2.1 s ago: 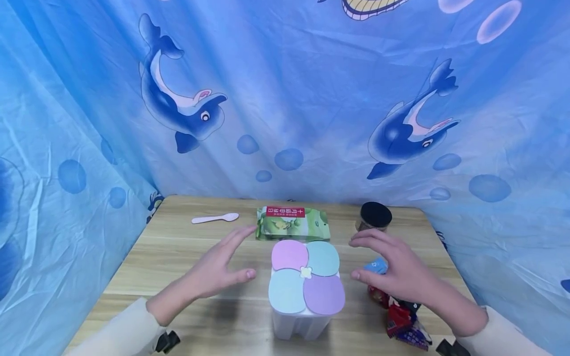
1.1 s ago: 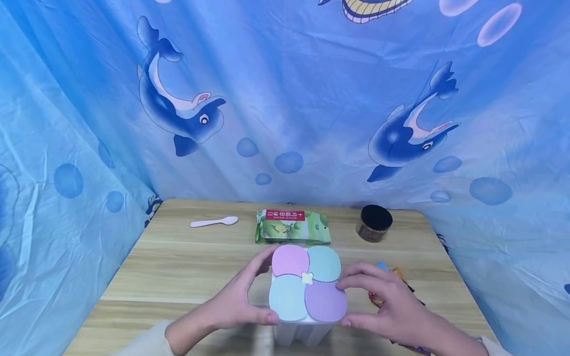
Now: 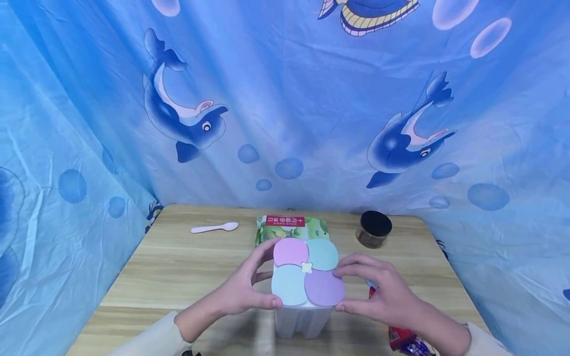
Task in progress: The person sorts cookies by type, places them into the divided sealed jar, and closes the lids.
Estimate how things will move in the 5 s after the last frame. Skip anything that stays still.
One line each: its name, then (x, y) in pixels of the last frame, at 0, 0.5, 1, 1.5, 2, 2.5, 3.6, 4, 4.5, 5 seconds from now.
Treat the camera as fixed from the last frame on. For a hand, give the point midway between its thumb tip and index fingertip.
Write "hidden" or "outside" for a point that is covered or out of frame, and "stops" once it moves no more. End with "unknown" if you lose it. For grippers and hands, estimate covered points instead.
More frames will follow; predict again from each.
purple flip lid of the divided jar: (324, 288) (323, 287) (323, 281) (319, 264) (317, 263) (316, 262) (319, 259) stops
left hand: (277, 268) (276, 267) (274, 267) (274, 267) (276, 258) (298, 267) (304, 276) stops
right hand: (331, 294) (330, 295) (332, 285) (325, 257) (321, 253) (321, 250) (354, 250) (391, 269) (401, 280) (396, 282)

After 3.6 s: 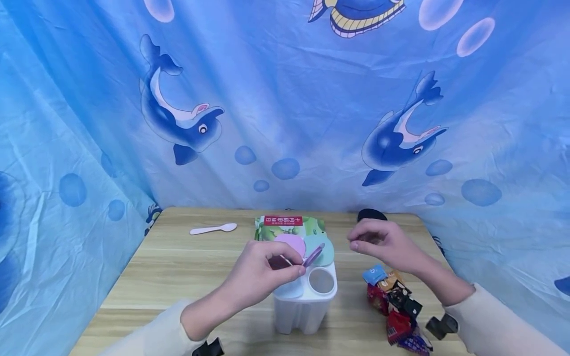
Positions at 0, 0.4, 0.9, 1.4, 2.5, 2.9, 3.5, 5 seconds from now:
red patterned cookie packet: (378, 298) (378, 298) (378, 298) (378, 298) (382, 298) (380, 296) (366, 261) (304, 283)
right hand: (348, 246) (386, 265) (397, 275) (392, 278) (371, 295) (372, 294) (367, 262) (320, 287)

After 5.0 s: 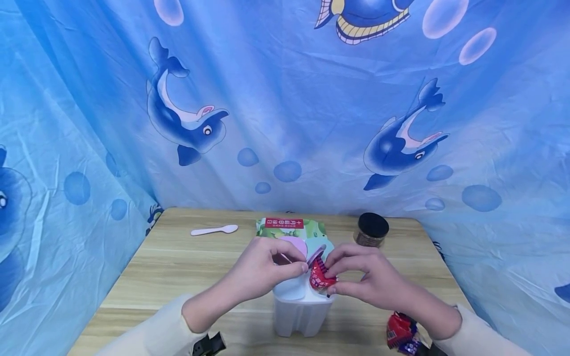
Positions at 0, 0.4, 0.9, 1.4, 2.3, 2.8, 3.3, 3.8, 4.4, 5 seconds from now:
right hand: (323, 288) (321, 292) (317, 280) (318, 291) (367, 276) (390, 305) (393, 324) (392, 330) (390, 327) (389, 319)

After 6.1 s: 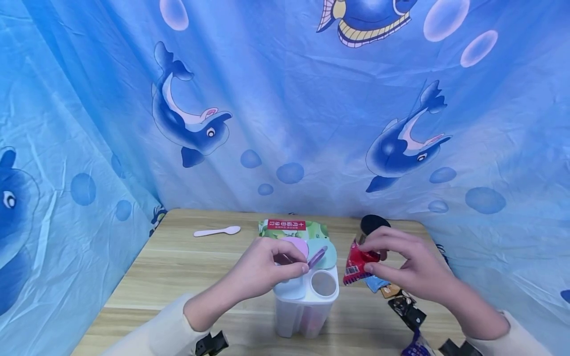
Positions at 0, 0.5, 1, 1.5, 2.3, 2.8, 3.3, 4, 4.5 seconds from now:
red cookie packet with barcode: (360, 264) (334, 268) (326, 274) (324, 275) (322, 279) (321, 279) (322, 279) (320, 282) (320, 288)
right hand: (360, 262) (334, 273) (322, 287) (327, 291) (325, 298) (321, 280) (318, 276) (319, 292) (317, 297)

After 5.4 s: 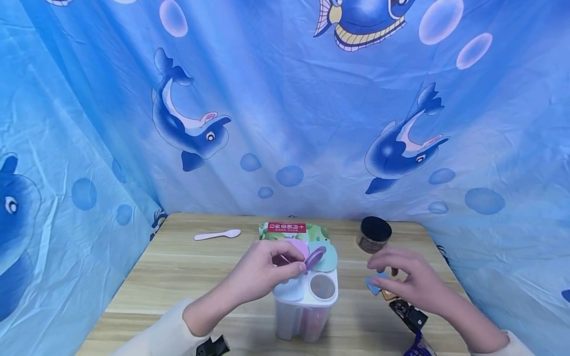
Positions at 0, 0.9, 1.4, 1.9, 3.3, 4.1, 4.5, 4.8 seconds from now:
dark blue-purple cookie packet: (418, 349) (418, 349) (418, 349) (416, 348) (416, 339) (394, 294) (374, 274) (358, 266)
right hand: (368, 279) (417, 329) (418, 346) (416, 349) (416, 338) (395, 292) (376, 274) (360, 268)

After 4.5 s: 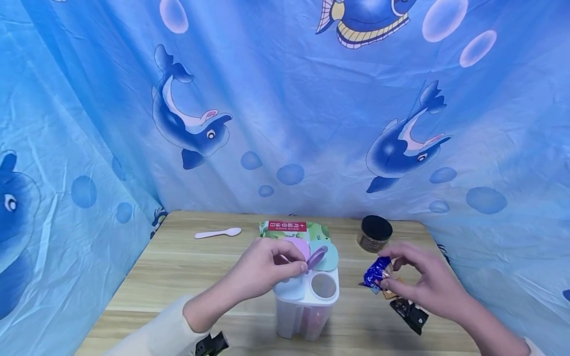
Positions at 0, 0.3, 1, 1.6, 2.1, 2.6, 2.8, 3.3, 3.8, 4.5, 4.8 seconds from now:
purple flip lid of the divided jar: (316, 257) (317, 257) (317, 257) (316, 256) (317, 257) (317, 257) (316, 257) (317, 257) (316, 258) (320, 265) (322, 276)
dark blue-purple cookie packet: (378, 273) (360, 266) (332, 276) (322, 282) (318, 286) (323, 289) stops
left hand: (301, 271) (301, 270) (302, 270) (301, 270) (301, 270) (301, 270) (300, 269) (301, 270) (301, 270) (285, 255) (277, 255)
right hand: (378, 273) (362, 267) (331, 274) (321, 283) (314, 292) (316, 294) (313, 294) (322, 275) (318, 249) (328, 262) (335, 278)

